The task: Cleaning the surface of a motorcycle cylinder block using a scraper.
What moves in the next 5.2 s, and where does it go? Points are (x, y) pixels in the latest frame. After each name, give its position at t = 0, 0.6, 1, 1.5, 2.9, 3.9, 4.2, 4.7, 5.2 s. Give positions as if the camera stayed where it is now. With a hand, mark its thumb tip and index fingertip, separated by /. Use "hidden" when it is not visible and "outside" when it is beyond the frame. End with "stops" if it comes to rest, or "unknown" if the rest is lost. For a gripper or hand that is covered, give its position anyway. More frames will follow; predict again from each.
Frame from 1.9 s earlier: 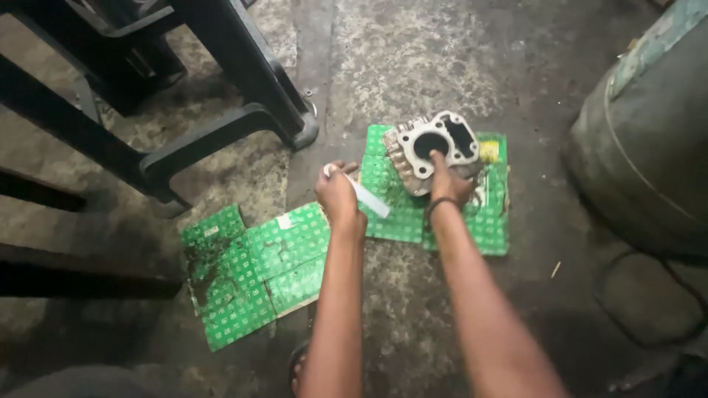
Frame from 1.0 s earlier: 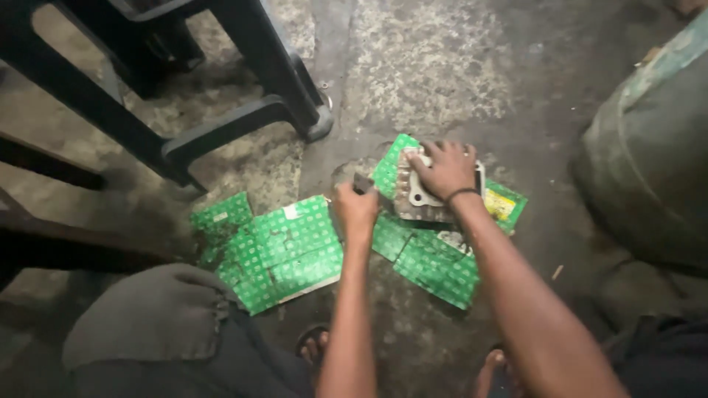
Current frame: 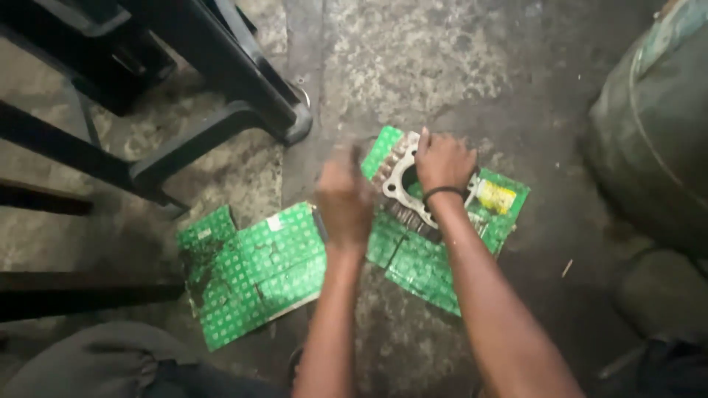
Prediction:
flat metal scraper blade: (357, 160) hidden hidden hidden (371, 127) (362, 125) (380, 122) (368, 118) (365, 138)
left hand: (363, 177)/(358, 153) (374, 168)/(372, 151) (374, 163)/(381, 144) (378, 163)/(383, 138) (371, 149)/(374, 132) (375, 146)/(370, 137) (381, 148)/(378, 135) (377, 142)/(371, 135) (378, 153)/(373, 147)

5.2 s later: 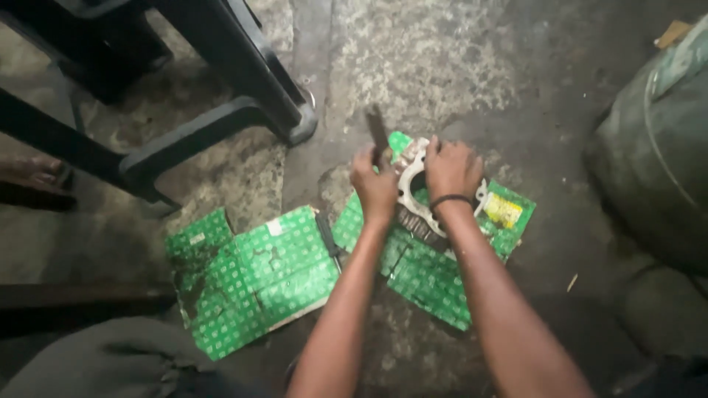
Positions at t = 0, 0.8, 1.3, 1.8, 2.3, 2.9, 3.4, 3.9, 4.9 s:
finned metal cylinder block: (438, 190) (430, 183) (425, 181) (428, 181) (424, 178) (422, 178) (424, 178) (422, 170) (418, 163)
flat metal scraper blade: (378, 135) (356, 138) (353, 151) (359, 137) (372, 129) (349, 114) (378, 143) (370, 114) (355, 128)
left hand: (391, 150)/(386, 144) (369, 162)/(360, 146) (365, 161)/(357, 160) (377, 152)/(372, 146) (372, 152)/(372, 139) (364, 129)/(362, 121) (379, 151)/(382, 134) (372, 120)/(378, 105) (362, 135)/(361, 116)
right hand: (434, 141)/(443, 153) (423, 132)/(438, 152) (409, 132)/(427, 149) (419, 129)/(429, 147) (418, 128)/(429, 146) (418, 125)/(425, 141) (413, 126)/(428, 142) (413, 122)/(422, 135) (412, 120)/(424, 130)

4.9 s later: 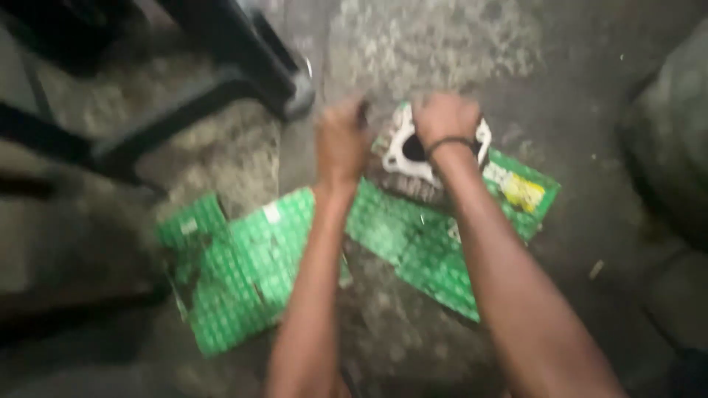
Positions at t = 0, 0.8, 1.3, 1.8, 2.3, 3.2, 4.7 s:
finned metal cylinder block: (431, 153) (439, 161) (442, 160) (449, 162) (438, 155) (442, 167) (456, 173)
flat metal scraper blade: (364, 114) (373, 110) (385, 126) (360, 125) (337, 124) (354, 107) (392, 118)
left hand: (371, 122)/(371, 101) (382, 118)/(346, 70) (378, 138)/(388, 105) (383, 157)/(387, 126) (338, 123)/(341, 109) (330, 80)/(337, 79) (351, 68)/(369, 84)
right hand: (427, 105)/(440, 116) (435, 103)/(449, 119) (431, 108)/(445, 122) (433, 104)/(446, 117) (432, 107)/(452, 118) (442, 105)/(452, 122) (445, 107)/(457, 126)

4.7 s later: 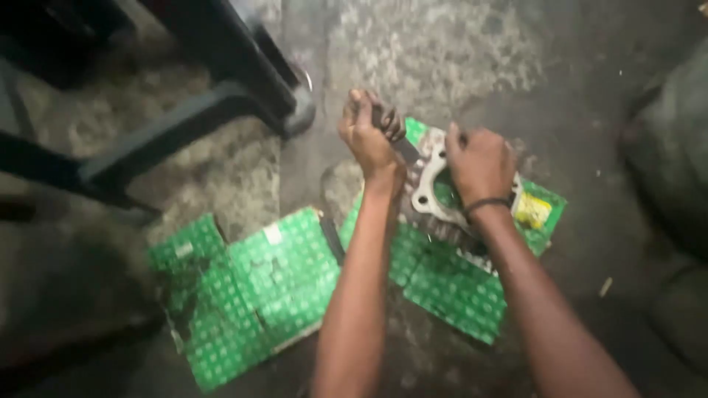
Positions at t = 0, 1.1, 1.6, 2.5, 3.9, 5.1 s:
flat metal scraper blade: (395, 137) (376, 146) (437, 145) (379, 134) (374, 178) (394, 282)
left hand: (349, 83)/(368, 101) (389, 158)/(383, 152) (411, 164)/(418, 146) (387, 172)/(393, 160) (394, 195)/(385, 186) (337, 213)/(313, 206)
right hand: (446, 122)/(456, 141) (445, 125)/(457, 140) (443, 133)/(456, 137) (432, 138)/(445, 145) (419, 147)/(442, 140) (418, 148)/(480, 114)

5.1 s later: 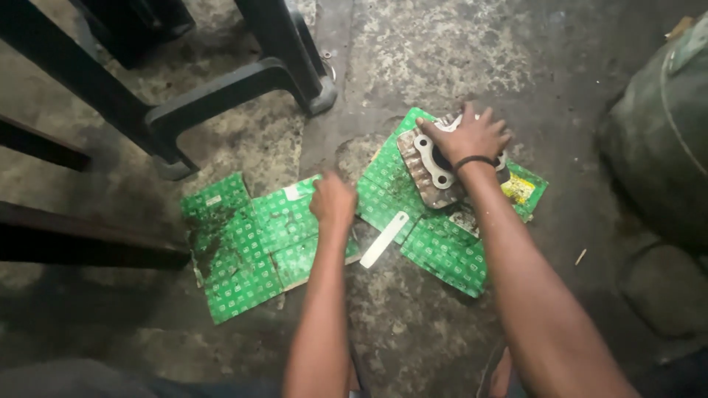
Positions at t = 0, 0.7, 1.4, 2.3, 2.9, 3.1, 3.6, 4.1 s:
finned metal cylinder block: (451, 160) (451, 162) (449, 164) (450, 163) (453, 167) (449, 170) (450, 167) (462, 171)
black-handled screwdriver: hidden (373, 149) (376, 130) (368, 135) (348, 142) (373, 139) (348, 138) (394, 142)
left hand: (347, 182)/(327, 176) (338, 124)/(354, 139) (362, 114)/(371, 148) (359, 115)/(370, 141) (315, 124)/(332, 152) (359, 119)/(371, 149) (320, 125)/(334, 151) (385, 116)/(394, 124)
right hand: (416, 127)/(469, 105) (427, 122)/(480, 109) (428, 121)/(479, 110) (431, 122)/(484, 110) (432, 123)/(486, 112) (429, 127)/(483, 113) (429, 124)/(483, 113) (432, 119)/(486, 107)

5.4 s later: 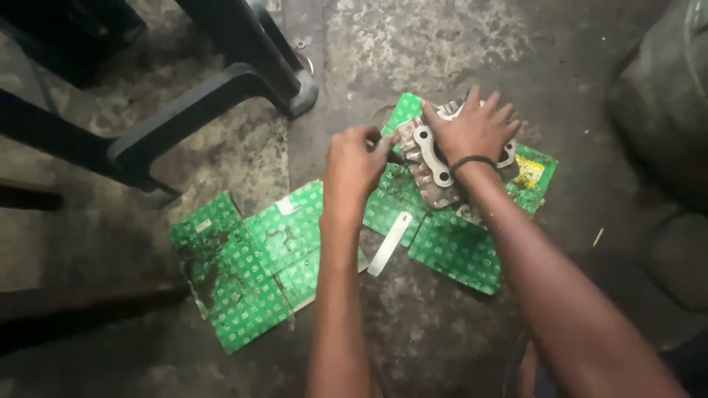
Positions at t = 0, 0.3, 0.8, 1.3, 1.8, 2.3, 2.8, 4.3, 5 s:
black-handled screwdriver: (378, 147) (401, 167) (388, 182) (384, 183) (380, 183) (387, 181) (375, 168) (380, 169) (360, 154)
left hand: (394, 130)/(382, 133) (409, 176)/(403, 162) (402, 183)/(393, 177) (408, 182)/(405, 182) (390, 173)/(379, 184) (401, 183)/(388, 178) (388, 184)/(376, 167) (388, 173)/(381, 169) (372, 156)/(358, 157)
right hand: (421, 107)/(480, 86) (422, 111)/(480, 92) (427, 112)/(486, 89) (422, 120)/(475, 90) (425, 125)/(469, 95) (448, 111)/(476, 91) (458, 109)/(482, 106) (441, 117)/(467, 93) (459, 138)/(490, 109)

